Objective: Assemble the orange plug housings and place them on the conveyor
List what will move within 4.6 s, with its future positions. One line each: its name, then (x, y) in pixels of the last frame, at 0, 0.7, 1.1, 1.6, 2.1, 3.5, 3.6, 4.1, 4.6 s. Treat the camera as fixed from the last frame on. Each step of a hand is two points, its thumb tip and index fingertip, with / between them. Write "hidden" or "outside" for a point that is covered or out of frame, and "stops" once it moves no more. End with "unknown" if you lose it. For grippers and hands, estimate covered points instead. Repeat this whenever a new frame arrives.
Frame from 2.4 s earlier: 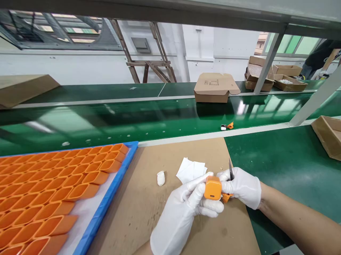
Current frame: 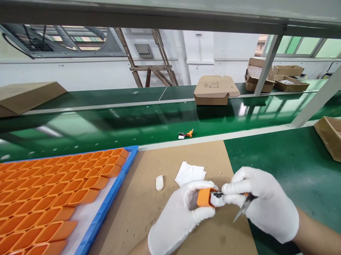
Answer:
orange plug housing: (205, 198) (200, 204) (199, 201) (199, 197) (198, 200) (203, 190) (205, 194) (209, 206) (203, 192)
circuit board with wired orange plug cap: (220, 198) (224, 197) (223, 187) (220, 195) (216, 202) (218, 190) (217, 194) (221, 209) (214, 192)
metal tweezers: (243, 208) (234, 201) (232, 198) (239, 215) (235, 229) (226, 233) (244, 200) (233, 183) (226, 192)
left hand: (215, 211)/(213, 190) (202, 218)/(213, 199) (199, 216)/(208, 194) (206, 208)/(207, 183) (203, 215)/(207, 187) (214, 199)/(215, 185) (215, 205)/(214, 185) (216, 227)/(219, 196) (213, 201)/(211, 184)
right hand: (228, 192)/(224, 200) (224, 207)/(207, 194) (236, 191)/(214, 184) (223, 193)/(215, 181) (221, 195)/(220, 215) (216, 194)/(211, 180) (225, 189)/(214, 174) (220, 205)/(224, 199) (218, 197)/(210, 185)

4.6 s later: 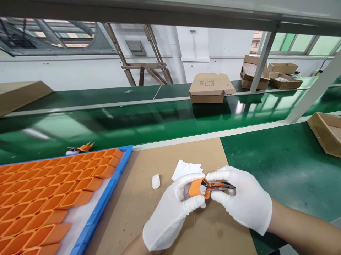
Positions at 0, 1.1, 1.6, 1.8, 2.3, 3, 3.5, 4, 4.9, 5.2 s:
orange plug housing: (198, 188) (197, 191) (197, 195) (196, 195) (207, 179) (205, 189) (205, 187) (204, 196) (202, 201) (202, 203)
circuit board with wired orange plug cap: (210, 188) (203, 190) (202, 195) (201, 193) (220, 190) (216, 201) (216, 200) (215, 202) stops
metal tweezers: (222, 187) (214, 219) (214, 230) (216, 229) (228, 169) (223, 175) (223, 175) (219, 178) (223, 182) (225, 192)
left hand: (208, 196)/(206, 181) (206, 200)/(205, 181) (201, 206)/(204, 184) (198, 206)/(203, 183) (199, 180)/(209, 181) (202, 188)/(206, 180) (203, 188)/(205, 178) (209, 203)/(205, 183) (210, 209)/(206, 185) (208, 212)/(207, 187)
right hand: (213, 192)/(205, 181) (225, 198)/(206, 179) (221, 206)/(210, 198) (221, 207)/(203, 196) (210, 175)/(216, 188) (207, 184)/(219, 195) (207, 183)/(217, 194) (201, 189)/(219, 198) (202, 200)/(216, 207) (204, 199)/(219, 198)

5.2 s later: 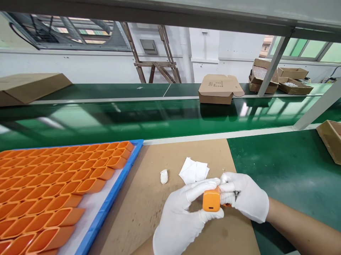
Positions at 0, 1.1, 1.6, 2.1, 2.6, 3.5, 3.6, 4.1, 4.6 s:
orange plug housing: (212, 200) (208, 188) (205, 188) (206, 193) (206, 194) (209, 198) (210, 199) (211, 197) (210, 193)
circuit board with wired orange plug cap: (226, 203) (214, 184) (215, 189) (213, 203) (214, 208) (221, 205) (222, 205) (223, 205) (222, 201)
metal tweezers: (234, 192) (226, 217) (236, 180) (236, 203) (235, 205) (234, 183) (233, 184) (237, 181) (235, 180)
left hand: (216, 211)/(217, 185) (218, 198)/(218, 173) (209, 192)/(213, 174) (211, 207)/(214, 179) (210, 210)/(213, 179) (211, 204)/(219, 181) (211, 205)/(221, 182) (214, 203)/(220, 180) (213, 201)/(219, 178)
right hand: (215, 196)/(228, 198) (223, 182)/(229, 197) (220, 183)/(213, 179) (218, 201)/(207, 188) (210, 207)/(209, 196) (215, 193)/(210, 201) (215, 194)/(210, 202) (213, 195)/(209, 201) (213, 189)/(217, 197)

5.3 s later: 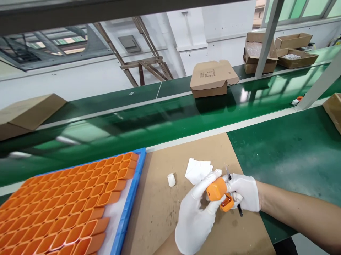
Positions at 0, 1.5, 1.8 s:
orange plug housing: (216, 190) (216, 200) (216, 203)
circuit board with wired orange plug cap: (227, 200) (232, 207) (233, 208)
metal tweezers: (234, 191) (237, 181) (237, 183)
left hand: (217, 195)/(217, 176) (218, 202)/(215, 191) (218, 203)/(216, 195)
right hand: (219, 196)/(221, 192) (222, 203)/(210, 203) (222, 209)/(211, 206)

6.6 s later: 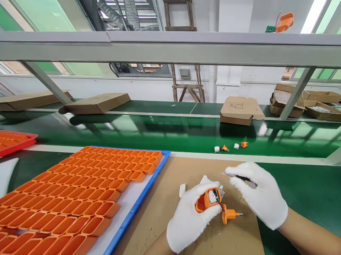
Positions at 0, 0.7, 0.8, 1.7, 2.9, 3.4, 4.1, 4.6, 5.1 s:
orange plug housing: (213, 197) (252, 144) (251, 143) (241, 143) stops
circuit board with wired orange plug cap: (225, 210) (252, 149) (251, 149) (241, 147) stops
metal tweezers: (241, 178) (251, 138) (255, 140) (242, 176) (239, 193) (238, 201) (237, 224) (241, 214) (236, 222)
orange plug housing: (200, 205) (210, 200) (211, 199) hidden (209, 203) (209, 206) (208, 209) (208, 215) (208, 208)
circuit board with wired orange plug cap: (241, 145) (241, 145) (241, 145) (220, 190) (221, 193) (221, 199) (222, 204) (228, 206) (228, 212)
right hand: (230, 184)/(222, 177) (247, 143)/(251, 145) (251, 141)/(254, 141) (222, 178)/(218, 176) (222, 189)/(219, 182) (224, 195)/(214, 186) (226, 209)/(219, 186) (226, 204)/(217, 188) (223, 206)/(214, 206)

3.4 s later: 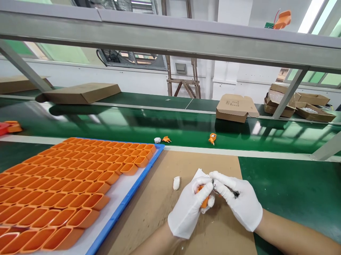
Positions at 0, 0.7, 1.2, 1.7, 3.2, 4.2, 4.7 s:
metal tweezers: (231, 191) (229, 211) (233, 202) (229, 210) (245, 176) (233, 204) (240, 183)
orange plug housing: (202, 196) (202, 198) (201, 203) (201, 198) (207, 193) (195, 187) (199, 183)
circuit board with wired orange plug cap: (216, 186) (217, 189) (222, 190) (221, 196) (232, 173) (221, 194) (226, 175)
left hand: (215, 182)/(213, 194) (215, 185)/(212, 197) (213, 182)/(216, 198) (216, 196)/(214, 204) (214, 209)/(214, 185) (214, 181)/(202, 191) (200, 177)/(208, 178)
right hand: (217, 185)/(208, 177) (219, 198)/(214, 176) (220, 194)/(212, 178) (217, 195)/(208, 195) (230, 172)/(225, 174) (220, 198)/(214, 199) (225, 174)/(225, 183)

